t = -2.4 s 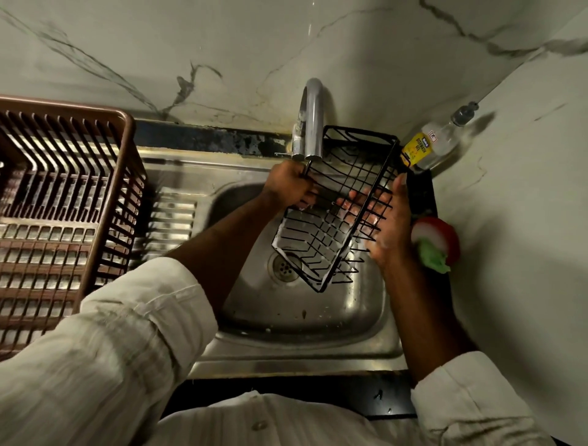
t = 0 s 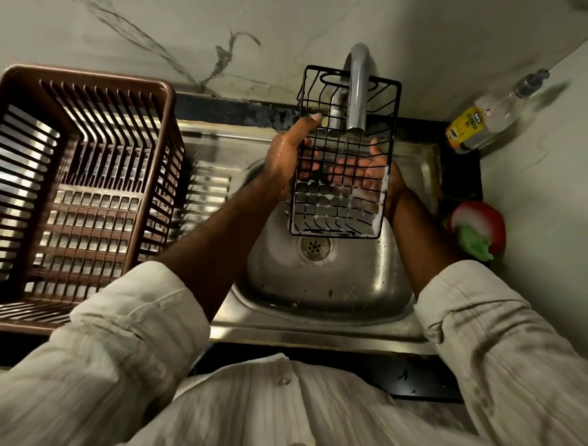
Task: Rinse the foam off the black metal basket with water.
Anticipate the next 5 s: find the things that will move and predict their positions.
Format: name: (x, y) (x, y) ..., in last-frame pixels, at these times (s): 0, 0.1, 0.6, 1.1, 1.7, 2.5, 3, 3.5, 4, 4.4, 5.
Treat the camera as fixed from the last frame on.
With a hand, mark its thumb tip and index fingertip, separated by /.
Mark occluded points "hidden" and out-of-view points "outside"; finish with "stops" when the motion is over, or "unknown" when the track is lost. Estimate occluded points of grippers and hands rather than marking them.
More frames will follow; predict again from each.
black wire basket: (343, 158) (341, 158) (334, 160) (313, 157) (297, 157) (307, 153) (322, 154) (334, 160) (352, 166) (374, 171) (362, 205)
left hand: (315, 124)/(320, 138) (315, 120)/(319, 138) (319, 119)/(304, 140) (302, 107)/(282, 132) (294, 115)/(252, 134) (294, 115)/(281, 134) (287, 118)/(299, 137) (295, 114)/(314, 142) (320, 153)/(326, 165) (331, 161)/(342, 165) (362, 178)/(349, 168)
right hand: (372, 145)/(339, 167) (371, 144)/(338, 165) (354, 157)/(330, 179) (361, 152)/(331, 163) (328, 163)/(328, 172) (333, 150)/(317, 162) unknown

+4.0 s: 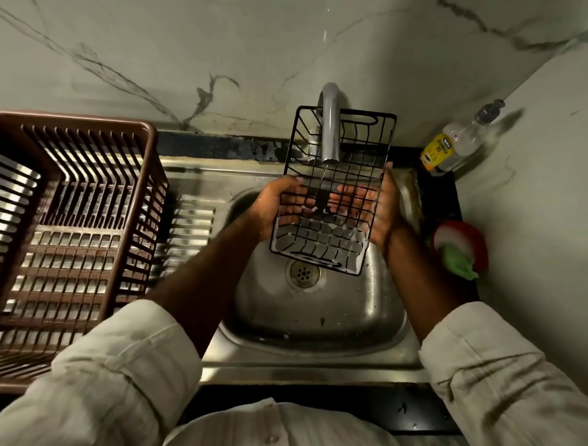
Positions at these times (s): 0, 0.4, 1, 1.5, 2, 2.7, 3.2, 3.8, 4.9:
black wire basket: (333, 193) (354, 196) (345, 230) (316, 268) (304, 274) (299, 257) (287, 254) (290, 252) (285, 239)
left hand: (300, 182)/(308, 193) (311, 189)/(323, 192) (343, 204)/(330, 195) (337, 229)/(337, 222) (330, 248)/(336, 247) (283, 223)/(291, 240) (275, 218)/(278, 230) (273, 213)/(277, 225) (264, 195)/(264, 209)
right hand: (387, 166)/(336, 194) (405, 191)/(358, 197) (404, 237)/(357, 231) (397, 227)/(347, 246) (322, 260)/(323, 266) (330, 289)/(324, 275) (313, 163)/(310, 165) (267, 161)/(278, 175) (319, 203)/(318, 186)

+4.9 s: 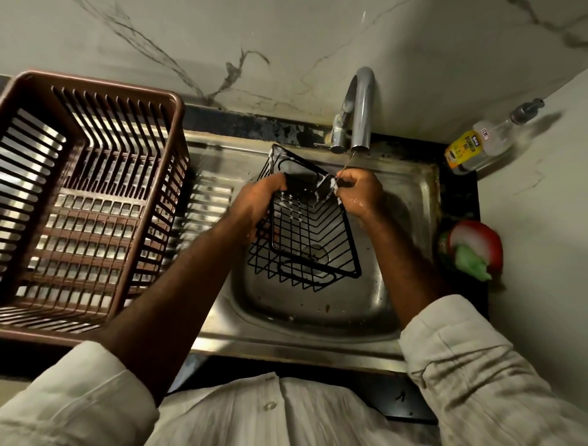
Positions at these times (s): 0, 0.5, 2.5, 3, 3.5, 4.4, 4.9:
black wire basket: (301, 223) (299, 214) (317, 207) (305, 200) (299, 196) (288, 196) (296, 191)
left hand: (287, 177)/(284, 192) (303, 173)/(264, 163) (285, 171)/(292, 183) (294, 160)/(264, 156) (318, 164)/(269, 130) (299, 154)/(256, 132) (308, 150)/(263, 130)
right hand: (338, 190)/(338, 174) (323, 179)/(322, 183) unknown

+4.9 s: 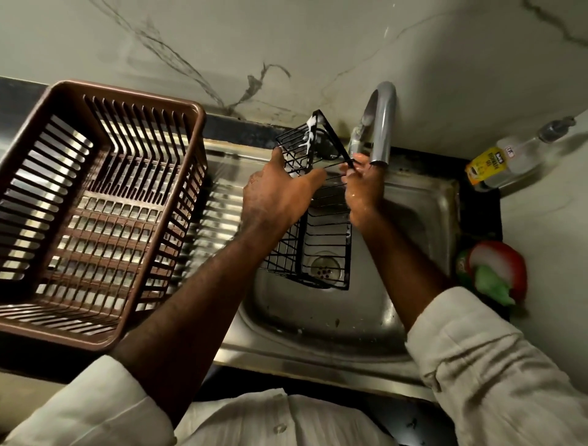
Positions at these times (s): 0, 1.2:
black wire basket: (310, 204) (335, 211)
left hand: (324, 165)/(280, 144) (303, 181)/(313, 195)
right hand: (348, 172)/(348, 160) (380, 194)/(353, 195)

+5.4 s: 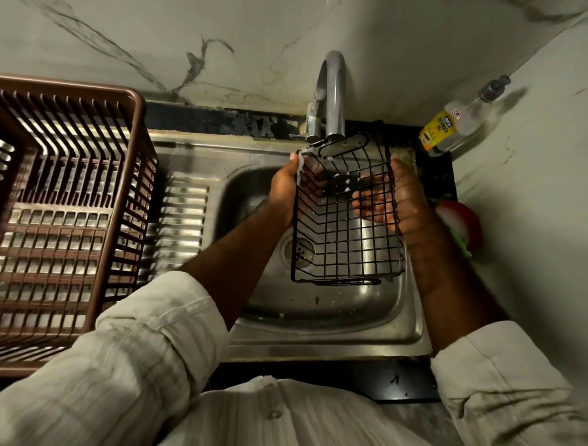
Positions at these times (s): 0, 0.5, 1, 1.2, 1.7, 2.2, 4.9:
black wire basket: (348, 211) (353, 201) (358, 213) (354, 215) (358, 220) (357, 226) (332, 227)
left hand: (294, 158)/(318, 166) (323, 190)/(331, 171) (316, 174)/(323, 174) (313, 168)/(319, 169) (307, 170)/(324, 183) (316, 179)/(312, 180) (287, 149)/(309, 173)
right hand: (389, 158)/(359, 184) (414, 146)/(385, 170) (396, 147)/(382, 170) (391, 153)/(382, 175) (403, 165)/(378, 187) (402, 170)/(372, 195) (369, 177)/(335, 191)

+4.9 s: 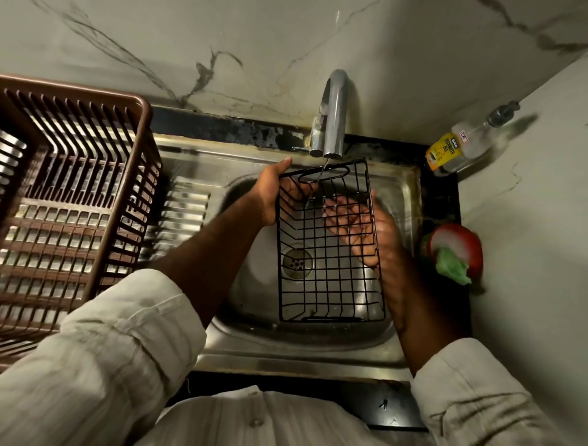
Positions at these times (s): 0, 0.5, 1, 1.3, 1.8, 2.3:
black wire basket: (329, 243) (335, 248) (326, 244) (318, 238) (319, 230) (322, 224)
left hand: (289, 162)/(310, 187) (288, 176)/(307, 185) (306, 150)/(319, 189) (300, 145)/(309, 182) (300, 140)/(312, 176) (300, 128)/(310, 168)

